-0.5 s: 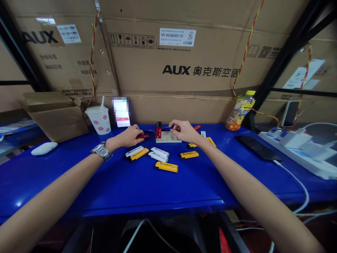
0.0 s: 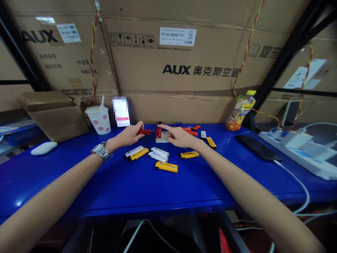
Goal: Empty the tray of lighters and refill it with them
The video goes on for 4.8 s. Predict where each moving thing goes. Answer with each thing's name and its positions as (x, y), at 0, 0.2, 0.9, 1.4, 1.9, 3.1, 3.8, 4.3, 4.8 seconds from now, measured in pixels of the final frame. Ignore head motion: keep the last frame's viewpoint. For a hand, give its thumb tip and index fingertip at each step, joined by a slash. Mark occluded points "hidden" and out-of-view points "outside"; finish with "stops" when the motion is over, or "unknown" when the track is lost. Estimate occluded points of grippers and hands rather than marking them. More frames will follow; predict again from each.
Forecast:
red lighter: (146, 131) (147, 128) (139, 128) (141, 124) (158, 132) stops
white lighter: (134, 151) (134, 151) (134, 151) (134, 151) hidden hidden (136, 151) (145, 143) (148, 129)
white lighter: (160, 152) (160, 152) (160, 152) (160, 152) (160, 152) (160, 152) (160, 152) (165, 147) (173, 129)
left hand: (145, 135)/(143, 132) (148, 129)/(144, 128) (145, 117)/(138, 124) (149, 122)/(145, 127) (157, 130)/(157, 134) (154, 134)/(160, 127) (137, 152)/(130, 150) (146, 146)/(142, 145) (152, 131)/(148, 132)
right hand: (170, 138)/(158, 125) (169, 137)/(159, 124) (172, 135)/(164, 124) (174, 134)/(167, 124) (177, 133)/(171, 125) (191, 162)/(185, 152) (163, 148)/(165, 149) (164, 150)/(165, 148) (168, 124)/(170, 130)

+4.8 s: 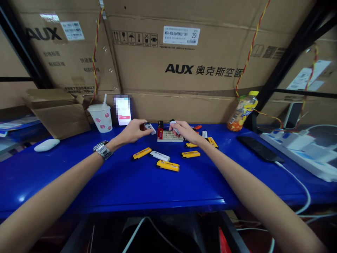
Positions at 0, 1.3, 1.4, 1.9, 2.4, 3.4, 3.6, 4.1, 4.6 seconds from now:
white lighter: (150, 128) (150, 127) (150, 127) (147, 125) (150, 127) (169, 126) (166, 127) stops
white lighter: (175, 128) (177, 125) (177, 125) (174, 121) (166, 126) (165, 126) hidden hidden hidden
white lighter: (160, 156) (160, 156) (160, 156) (160, 156) (160, 156) (160, 156) (161, 158) (159, 152) (162, 135)
left hand: (153, 130)/(150, 131) (159, 128)/(151, 133) (159, 127)/(151, 133) (156, 130)/(148, 131) (157, 132)/(152, 132) (159, 144)/(160, 145) (160, 155)/(161, 149) (159, 154)/(156, 151) (162, 139)/(160, 133)
right hand: (170, 124)/(172, 130) (178, 115)/(175, 128) (179, 116)/(177, 127) (172, 116)/(173, 121) (166, 125)/(163, 128) (171, 123)/(172, 124) (167, 124)/(167, 125) (176, 129)/(176, 129) (188, 141)/(186, 137)

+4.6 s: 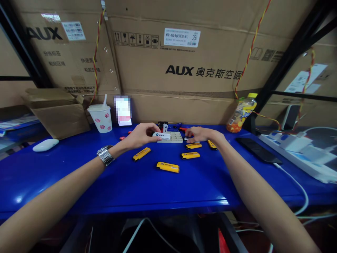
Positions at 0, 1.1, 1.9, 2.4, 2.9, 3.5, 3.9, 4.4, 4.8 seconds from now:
white lighter: (162, 136) (151, 129) (151, 128) (153, 129) (167, 128) (165, 132) stops
white lighter: (190, 139) hidden (169, 128) (166, 129) hidden hidden hidden hidden hidden
white lighter: (204, 135) (204, 135) (204, 135) (204, 135) (204, 135) (204, 135) (204, 135) (193, 121) (161, 124)
left hand: (162, 140)/(160, 134) (160, 128)/(151, 134) (159, 132)/(152, 131) (158, 134)/(154, 133) (159, 133)/(156, 129) (155, 131)/(153, 130) (153, 132)/(153, 133) (154, 133)/(155, 134) (162, 128)/(162, 133)

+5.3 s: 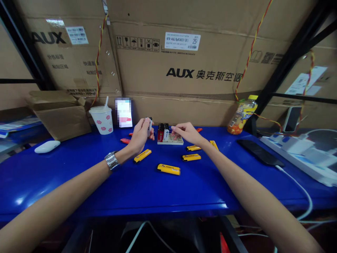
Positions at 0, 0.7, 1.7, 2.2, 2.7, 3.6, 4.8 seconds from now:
white lighter: (150, 126) (151, 127) (163, 135) stops
yellow lighter: (143, 155) (143, 155) (150, 147) (150, 142) (150, 148) (151, 130) (155, 133)
yellow lighter: (169, 169) (169, 169) (169, 169) (168, 165) (171, 128) (179, 125) (170, 128)
left hand: (150, 117)/(152, 124) (159, 134)/(154, 130) (150, 152)/(144, 150) (153, 143)/(151, 141) (158, 148)/(152, 150) (159, 133)/(152, 136) (158, 138)/(155, 136)
right hand: (171, 128)/(172, 136) (167, 133)/(169, 138) (166, 134)/(165, 128) (160, 175)/(168, 164) (167, 124)/(169, 129) (171, 126)/(179, 132) (170, 126)/(172, 128)

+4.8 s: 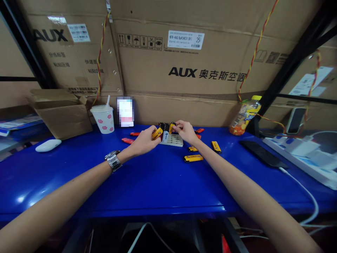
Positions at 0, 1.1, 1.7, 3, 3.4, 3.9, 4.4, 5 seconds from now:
yellow lighter: (157, 133) (175, 130) (171, 131) (171, 131) (171, 131) (171, 131) hidden hidden
yellow lighter: (193, 158) (193, 158) (175, 154) (160, 135) (160, 139) (157, 136) (159, 137) (160, 139)
yellow lighter: (193, 149) (193, 149) (193, 149) (181, 133) (181, 134) (178, 132) (173, 131) (171, 132)
left hand: (160, 138)/(157, 136) (173, 153)/(178, 148) (177, 158)/(171, 156) (169, 133)/(165, 139) (167, 141)/(161, 144) (164, 140)/(158, 139) (164, 141)/(160, 140) (164, 143)/(161, 142)
right hand: (172, 126)/(174, 128) (177, 127)/(180, 128) (187, 138)/(184, 135) (179, 121)/(182, 136) (181, 124)/(181, 136) (176, 125)/(178, 129) (172, 127)/(171, 130) (173, 127)/(172, 128)

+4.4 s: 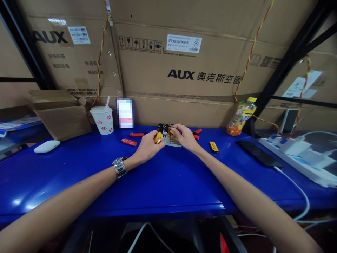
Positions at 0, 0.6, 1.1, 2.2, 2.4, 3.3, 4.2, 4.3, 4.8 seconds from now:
yellow lighter: (158, 138) (160, 140) (161, 142) (170, 135) (170, 135) hidden hidden hidden hidden
yellow lighter: (214, 147) (214, 147) (214, 147) (196, 139) (193, 137) (164, 135) (156, 135) (158, 136) (175, 133)
left hand: (163, 141)/(160, 141) (164, 143)/(161, 143) (164, 146)/(161, 144) (156, 140)/(158, 139) (159, 143)/(160, 142) (165, 136)/(163, 139) (163, 139)/(158, 138) (163, 141)/(159, 138) (142, 135)/(142, 135)
right hand: (171, 128)/(170, 131) (172, 128)/(171, 129) (164, 137)/(166, 141) unknown

